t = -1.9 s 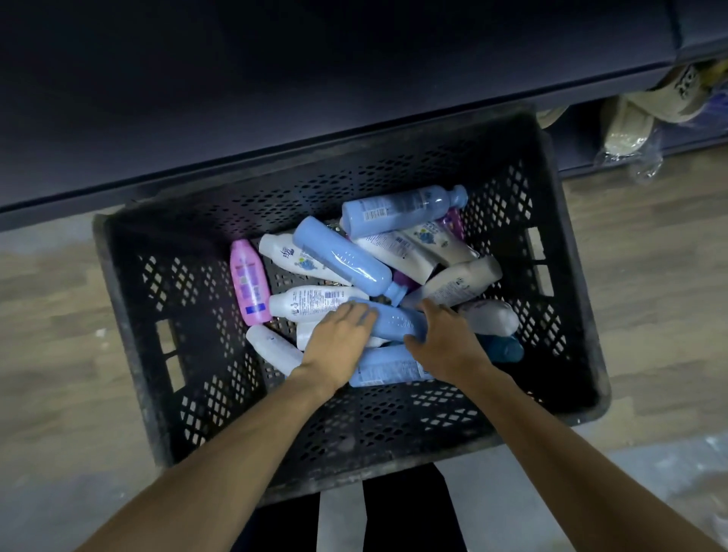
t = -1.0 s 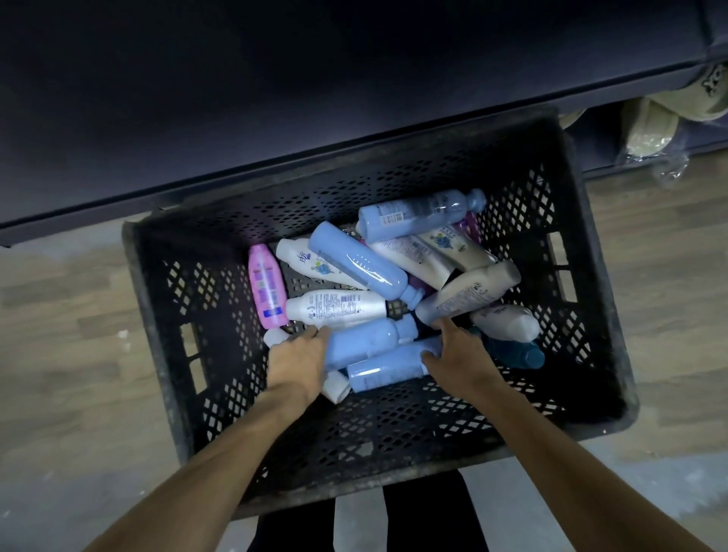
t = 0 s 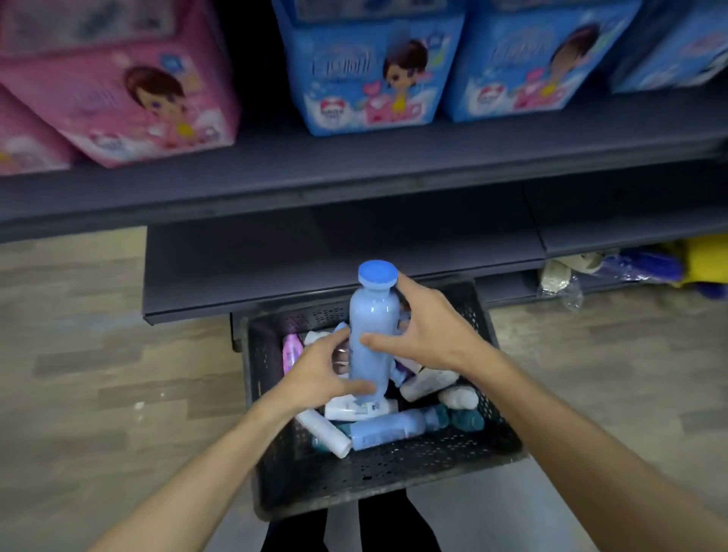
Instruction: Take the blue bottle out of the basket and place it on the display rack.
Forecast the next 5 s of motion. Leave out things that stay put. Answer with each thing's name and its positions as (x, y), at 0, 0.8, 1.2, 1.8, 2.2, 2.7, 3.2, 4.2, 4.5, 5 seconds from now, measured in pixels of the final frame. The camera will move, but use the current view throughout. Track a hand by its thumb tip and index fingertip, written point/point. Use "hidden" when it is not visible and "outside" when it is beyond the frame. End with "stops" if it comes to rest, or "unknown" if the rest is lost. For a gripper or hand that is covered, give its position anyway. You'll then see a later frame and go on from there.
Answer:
light blue shampoo bottle: (373, 332) (311, 253) (186, 84) hidden hidden hidden hidden hidden hidden hidden
left hand: (377, 389)/(370, 339) (340, 322)/(308, 288) (264, 242)/(219, 135) unknown
right hand: (362, 336)/(369, 284) (292, 273)/(315, 181) (120, 118)/outside unknown

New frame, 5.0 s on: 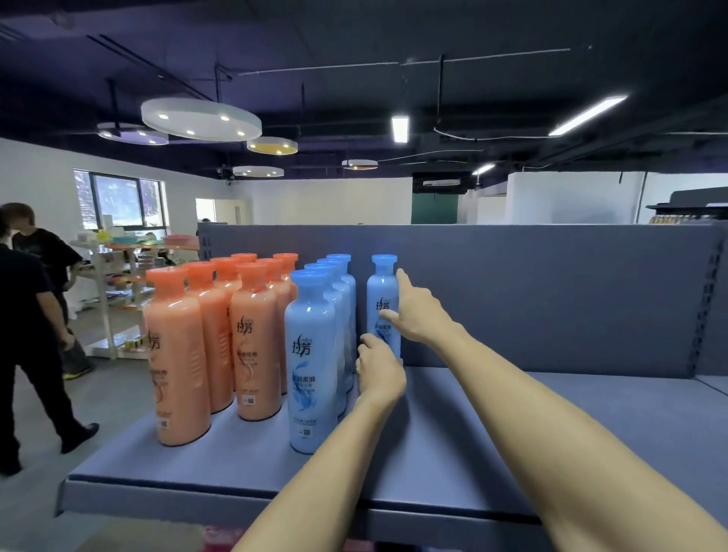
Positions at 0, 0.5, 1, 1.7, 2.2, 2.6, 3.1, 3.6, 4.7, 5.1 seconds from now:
left hand: (395, 359)/(367, 341) (404, 370)/(387, 346) (418, 524)/(400, 484) outside outside outside outside outside outside outside
right hand: (382, 310)/(403, 271) (394, 331)/(405, 294) (415, 493)/(421, 442) outside outside outside outside outside outside outside

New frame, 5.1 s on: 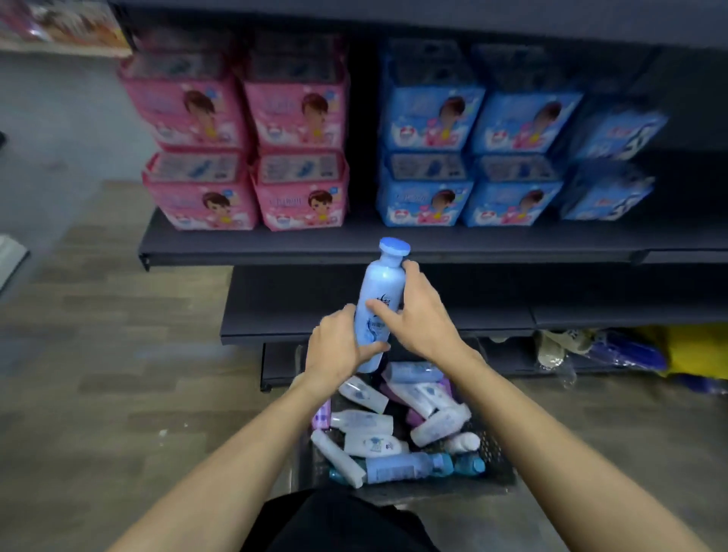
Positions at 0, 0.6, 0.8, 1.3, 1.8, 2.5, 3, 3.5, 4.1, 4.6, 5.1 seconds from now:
light blue shampoo bottle: (380, 305) outside outside outside outside outside outside outside outside outside hidden
left hand: (393, 343)/(360, 325) (455, 61)/(373, 33) outside outside outside outside outside outside outside (410, 226)/(399, 199) (380, 388)/(373, 371)
right hand: (370, 301)/(393, 274) outside outside outside outside outside outside outside outside (439, 151)/(453, 117) (416, 350)/(426, 337)

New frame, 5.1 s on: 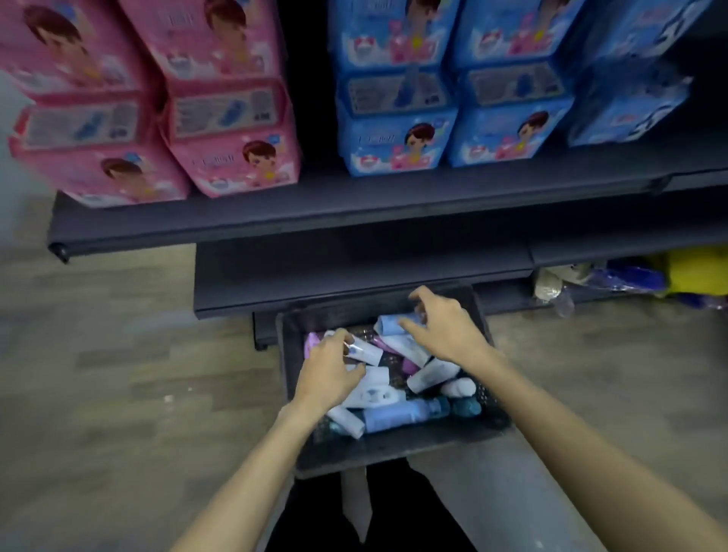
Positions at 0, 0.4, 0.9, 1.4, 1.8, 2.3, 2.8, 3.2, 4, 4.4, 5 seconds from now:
light blue shampoo bottle: (398, 324) (398, 324) (414, 321) (416, 320) (417, 321) (397, 356) (379, 358) (364, 340) (351, 260) (322, 8) hidden
left hand: (362, 364)/(353, 345) (377, 376)/(370, 357) (392, 338)/(399, 321) (399, 327)/(406, 311) (399, 325)/(407, 311) (395, 380)/(386, 364) (385, 388)/(374, 373) (373, 380)/(355, 368) (367, 308)/(341, 286) (374, 146)/(322, 101) unknown
right hand: (400, 318)/(411, 301) (406, 350)/(416, 340) (419, 343)/(428, 340) (425, 348)/(430, 343) (426, 347)/(430, 341) (401, 345)/(412, 340) (372, 345)/(383, 327) (351, 340)/(373, 318) (338, 255)/(363, 206) outside unknown

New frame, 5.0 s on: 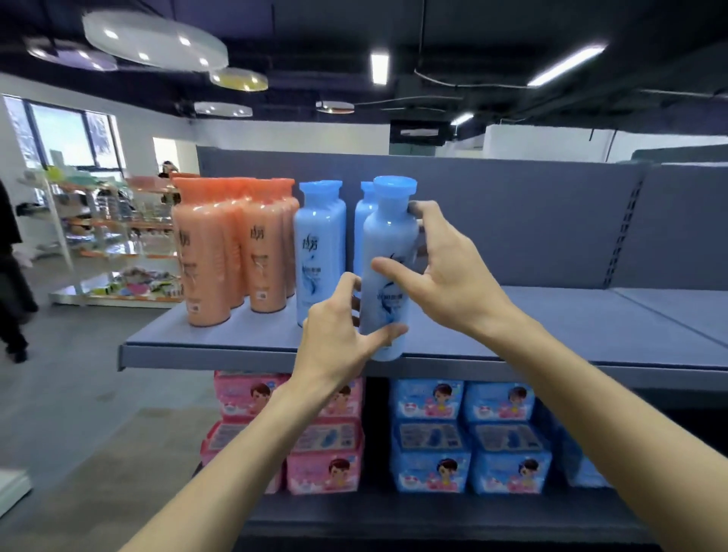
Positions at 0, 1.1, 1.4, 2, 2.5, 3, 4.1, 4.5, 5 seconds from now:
light blue shampoo bottle: (388, 269) (374, 258) (373, 256) stops
left hand: (413, 325)/(372, 299) (382, 281)/(360, 275) (380, 278)/(360, 269) (379, 285)/(360, 272) (383, 307)/(371, 284) (416, 397)/(414, 363) outside outside outside
right hand: (375, 260)/(398, 214) (362, 236)/(384, 214) (361, 235)/(382, 213) (360, 234)/(383, 211) (374, 250)/(394, 228) (438, 364)/(448, 330) outside outside outside

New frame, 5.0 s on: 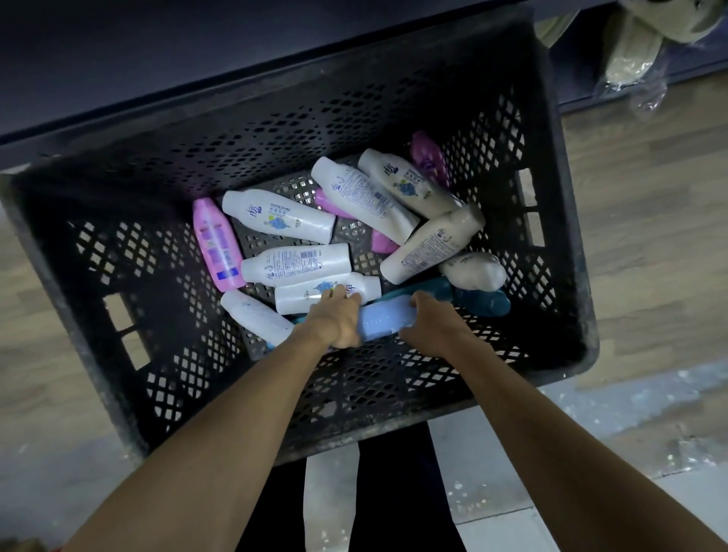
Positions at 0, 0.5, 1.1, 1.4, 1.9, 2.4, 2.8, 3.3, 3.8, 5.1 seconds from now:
light blue shampoo bottle: (381, 319) (373, 323) (356, 330) (327, 330) (162, 339) hidden hidden hidden hidden hidden
left hand: (355, 341)/(358, 304) (355, 345)/(356, 312) (341, 365)/(343, 302) (310, 376)/(299, 318) (222, 446)/(149, 383) unknown
right hand: (403, 327)/(414, 300) (401, 322)/(415, 300) (382, 318)/(404, 300) (348, 315)/(387, 302) (102, 342)/(208, 258) unknown

